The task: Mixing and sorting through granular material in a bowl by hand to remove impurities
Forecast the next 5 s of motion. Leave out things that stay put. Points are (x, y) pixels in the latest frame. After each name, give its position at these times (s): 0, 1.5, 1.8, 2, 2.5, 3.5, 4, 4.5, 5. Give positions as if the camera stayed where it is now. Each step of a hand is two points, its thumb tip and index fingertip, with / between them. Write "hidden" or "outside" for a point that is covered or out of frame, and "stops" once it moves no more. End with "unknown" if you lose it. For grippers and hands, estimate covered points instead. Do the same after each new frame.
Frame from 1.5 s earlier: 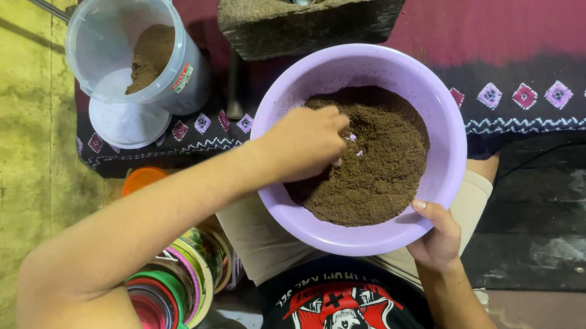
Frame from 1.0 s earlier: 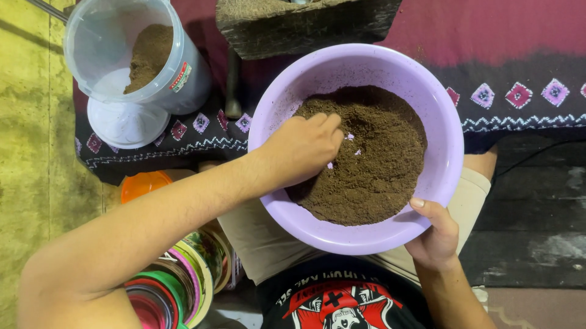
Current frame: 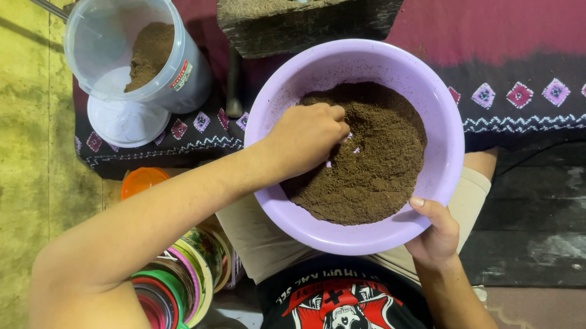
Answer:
lilac plastic bowl of brown powder: (354, 147) (357, 148) (367, 140) (378, 138) (354, 163) (356, 178) (357, 166) (360, 171) (355, 182)
right hand: (420, 206)/(414, 173) (422, 199)/(417, 172) (431, 191)/(425, 160) (448, 180)/(440, 148) (411, 213)/(415, 218) (417, 224)/(413, 217) (410, 226)/(414, 222) (414, 226)/(417, 221) (415, 220)/(414, 227)

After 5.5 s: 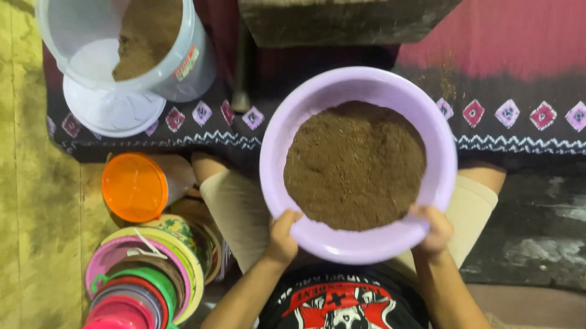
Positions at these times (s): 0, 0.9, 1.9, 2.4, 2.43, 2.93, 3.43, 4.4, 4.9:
lilac plastic bowl of brown powder: (358, 164) (358, 138) (371, 135) (372, 135) (372, 135) (371, 133) (370, 132) (368, 134) (366, 137)
left hand: (304, 221)/(306, 217) (315, 187)/(314, 182) (310, 199)/(317, 193) (311, 199)/(317, 191) (311, 199)/(317, 189) (308, 198)/(315, 191) (311, 195)/(318, 197) (312, 193)/(311, 166) (298, 178)/(305, 153)
right hand: (414, 214)/(414, 212) (421, 163)/(430, 146) (362, 159)/(358, 152) (399, 147)/(408, 146) (402, 149)/(411, 148) (369, 180)/(360, 167) (362, 172)/(364, 163) unknown

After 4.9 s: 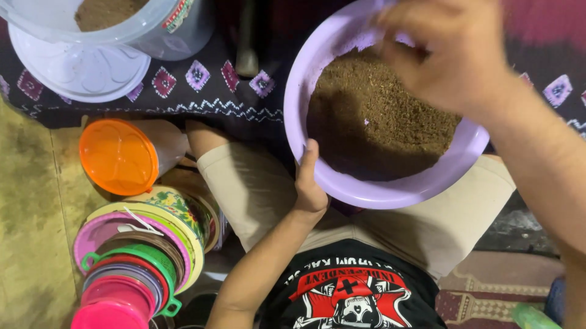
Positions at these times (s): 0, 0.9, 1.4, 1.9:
left hand: (309, 149)/(314, 119) (292, 141)/(304, 111) (299, 129)/(297, 103) (294, 136)/(301, 101)
right hand: (368, 71)/(362, 59) (319, 138)/(320, 129) unknown

